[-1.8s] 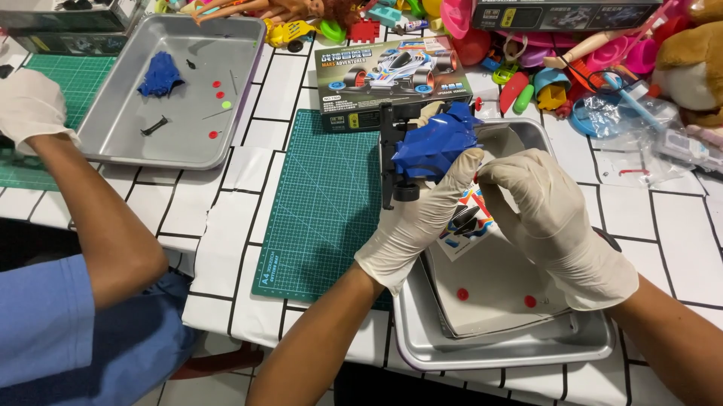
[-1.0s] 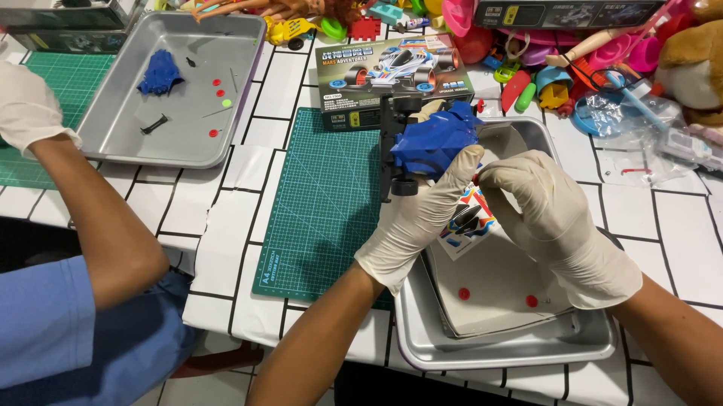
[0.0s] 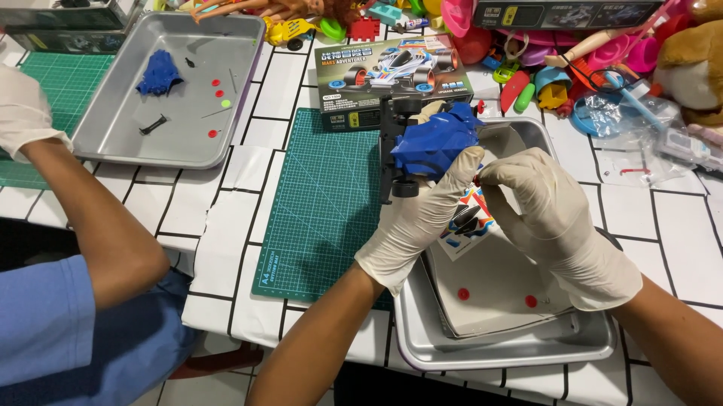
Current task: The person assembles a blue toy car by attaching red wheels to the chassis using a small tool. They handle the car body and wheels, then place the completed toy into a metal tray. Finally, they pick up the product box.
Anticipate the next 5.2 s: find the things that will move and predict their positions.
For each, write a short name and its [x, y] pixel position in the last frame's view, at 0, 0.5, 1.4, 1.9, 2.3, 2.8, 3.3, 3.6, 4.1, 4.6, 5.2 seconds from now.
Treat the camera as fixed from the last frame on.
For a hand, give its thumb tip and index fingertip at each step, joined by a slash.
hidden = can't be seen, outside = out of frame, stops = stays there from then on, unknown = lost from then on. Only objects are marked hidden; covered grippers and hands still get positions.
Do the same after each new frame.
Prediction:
left hand: [476, 144]/[466, 163] [475, 144]/[469, 158] [477, 144]/[472, 160] [479, 155]/[460, 126] [478, 147]/[476, 153] [474, 149]/[473, 144] [481, 151]/[468, 131] [482, 151]/[462, 118] [478, 150]/[459, 118] [479, 144]/[475, 149] [475, 141]/[472, 134]
right hand: [490, 181]/[488, 174] [487, 180]/[486, 177] [494, 177]/[490, 168] [489, 182]/[483, 173] [508, 176]/[501, 161] [493, 180]/[493, 175] [494, 182]/[495, 179] [496, 180]/[498, 178] [490, 184]/[490, 171] [488, 181]/[490, 176] [499, 181]/[490, 161]

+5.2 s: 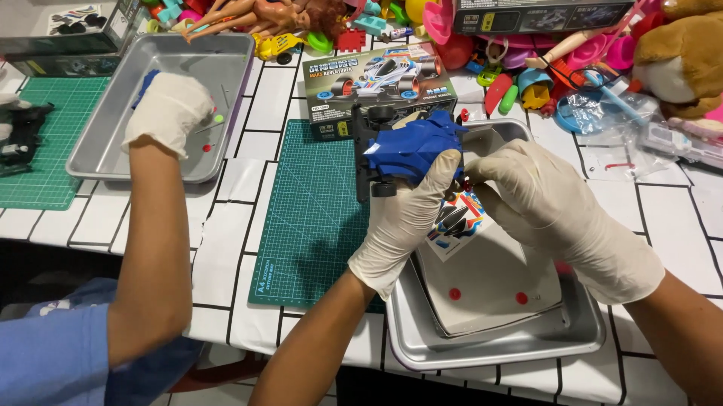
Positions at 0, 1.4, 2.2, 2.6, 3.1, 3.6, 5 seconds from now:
blue toy car: [411, 151] [408, 146] [481, 195] [483, 203] [483, 206] stops
small red roller wheel: [454, 293] hidden [537, 165] [527, 158] stops
left hand: [450, 146]/[448, 139] [440, 150]/[428, 134] [498, 205]/[503, 155] [502, 223]/[493, 207] [500, 224]/[502, 204] [497, 228]/[502, 213] [508, 243]/[510, 153]
right hand: [482, 182]/[469, 163] [461, 291]/[419, 258] [540, 170]/[545, 162] [534, 158]/[541, 148] [534, 158]/[540, 149] [531, 156]/[534, 138] [528, 158]/[527, 143]

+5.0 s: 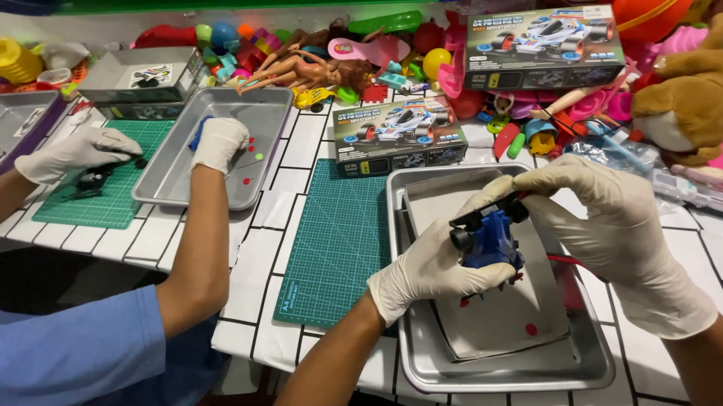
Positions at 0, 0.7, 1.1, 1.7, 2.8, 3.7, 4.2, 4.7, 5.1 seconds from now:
blue toy car: [490, 235] [465, 205] [457, 199] [459, 200] [455, 195] [457, 196] [459, 200] stops
small red roller wheel: [523, 194] [472, 142] [468, 140] [476, 153] hidden hidden [477, 149] stops
small red roller wheel: [531, 329] [529, 326] [495, 304] stops
left hand: [508, 268]/[508, 190] [480, 217]/[485, 195] [477, 210]/[479, 202] [475, 220]/[467, 202] [477, 212]/[475, 199] [476, 217]/[472, 212] [477, 214]/[475, 208] [479, 214]/[475, 214] [481, 208]/[470, 209]
right hand: [523, 194]/[519, 181] [531, 319]/[538, 314] [514, 298]/[523, 302] [520, 286]/[531, 297] [527, 289]/[529, 303] [527, 293]/[524, 302] [534, 289]/[529, 301] [539, 293]/[534, 303] [527, 303]/[518, 287]

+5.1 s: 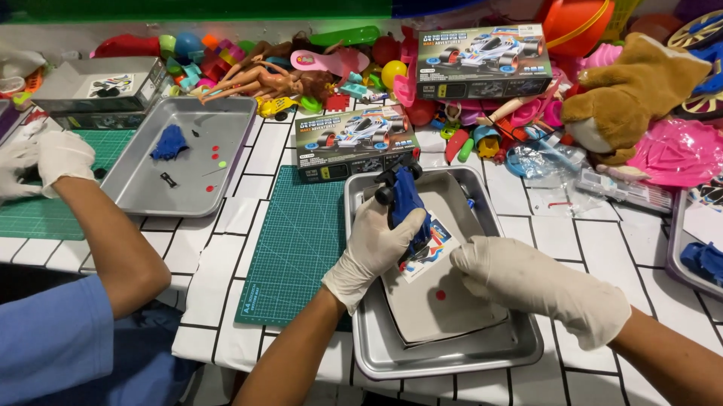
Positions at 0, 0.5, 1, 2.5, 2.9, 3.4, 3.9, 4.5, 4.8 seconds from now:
blue toy car: [406, 203] [392, 191] [410, 205] [422, 213] stops
small red roller wheel: [416, 155] [397, 143] [415, 154] [437, 174] stops
left hand: [423, 208]/[414, 209] [408, 195]/[398, 188] [427, 217]/[393, 151] [436, 231]/[422, 168] stops
right hand: [474, 294]/[466, 280] [444, 235]/[436, 227] [450, 167]/[445, 162] [441, 176]/[453, 167] [439, 176]/[448, 170] [437, 173]/[442, 170] [439, 170]/[443, 168] stops

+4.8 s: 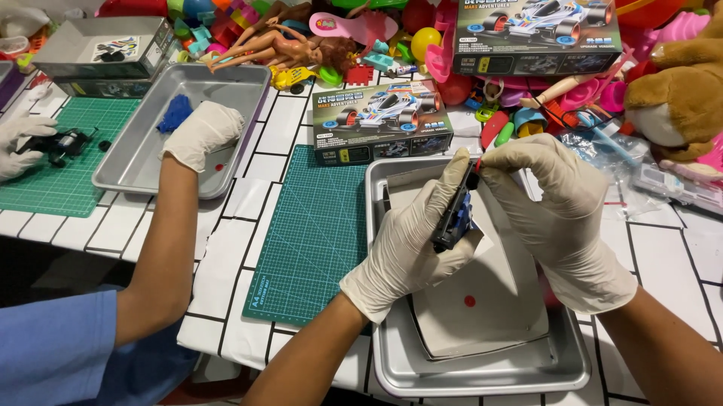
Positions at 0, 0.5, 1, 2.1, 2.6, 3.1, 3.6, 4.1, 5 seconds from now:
blue toy car: [455, 212] [457, 214] [456, 214] [458, 213] [461, 217] [458, 214] [465, 218] [448, 204] [436, 194]
small red roller wheel: [479, 165] [483, 166] [480, 168] [481, 166] [486, 169] [483, 167] [490, 173] [463, 153] [447, 141]
small red roller wheel: [469, 300] [469, 300] [469, 300] [469, 300] [469, 300] [469, 300] [469, 300] [469, 300] [452, 265]
left hand: [467, 232]/[463, 157] [468, 231]/[467, 160] [468, 231]/[465, 159] [471, 231]/[465, 158] [472, 231]/[471, 161] [473, 231]/[467, 159] [472, 237]/[476, 167] [461, 228]/[443, 144] [458, 215]/[427, 138]
right hand: [486, 160]/[495, 161] [493, 160]/[498, 162] [492, 161]/[497, 160] [490, 163]/[491, 158] [498, 163]/[498, 161] [496, 161]/[498, 157] [508, 163]/[507, 171] [499, 168]/[505, 154] [489, 292]/[493, 289]

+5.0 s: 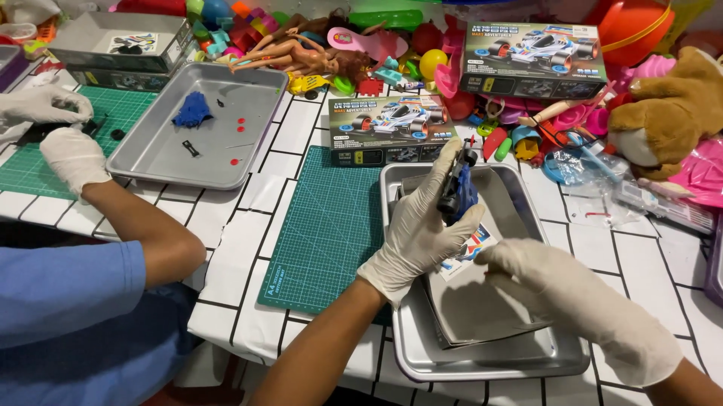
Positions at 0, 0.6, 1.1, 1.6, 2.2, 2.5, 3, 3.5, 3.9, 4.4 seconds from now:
blue toy car: [459, 188] [471, 208] [477, 213] [476, 216] [489, 230] [492, 233] [491, 234] stops
small red roller wheel: [471, 142] [503, 160] [508, 165] hidden hidden hidden hidden hidden hidden hidden
small red roller wheel: [478, 244] [472, 214] [479, 212] [491, 205] [497, 185] [497, 185] [501, 186] [501, 187] [500, 185] [488, 176]
left hand: [476, 208]/[454, 138] [479, 229]/[478, 160] [487, 228]/[485, 165] [485, 229]/[486, 169] [492, 234]/[491, 174] [490, 235]/[488, 173] [492, 236]/[489, 177] [490, 236]/[492, 177] [491, 237]/[491, 168] [490, 225]/[481, 160]
right hand: [496, 285]/[500, 282] [475, 213]/[474, 204] [482, 207]/[481, 199] [495, 198]/[480, 186] [506, 183]/[502, 172] [502, 183]/[493, 177] [507, 181]/[494, 177] [511, 180]/[499, 179] [501, 190]/[494, 179] [524, 187]/[516, 162]

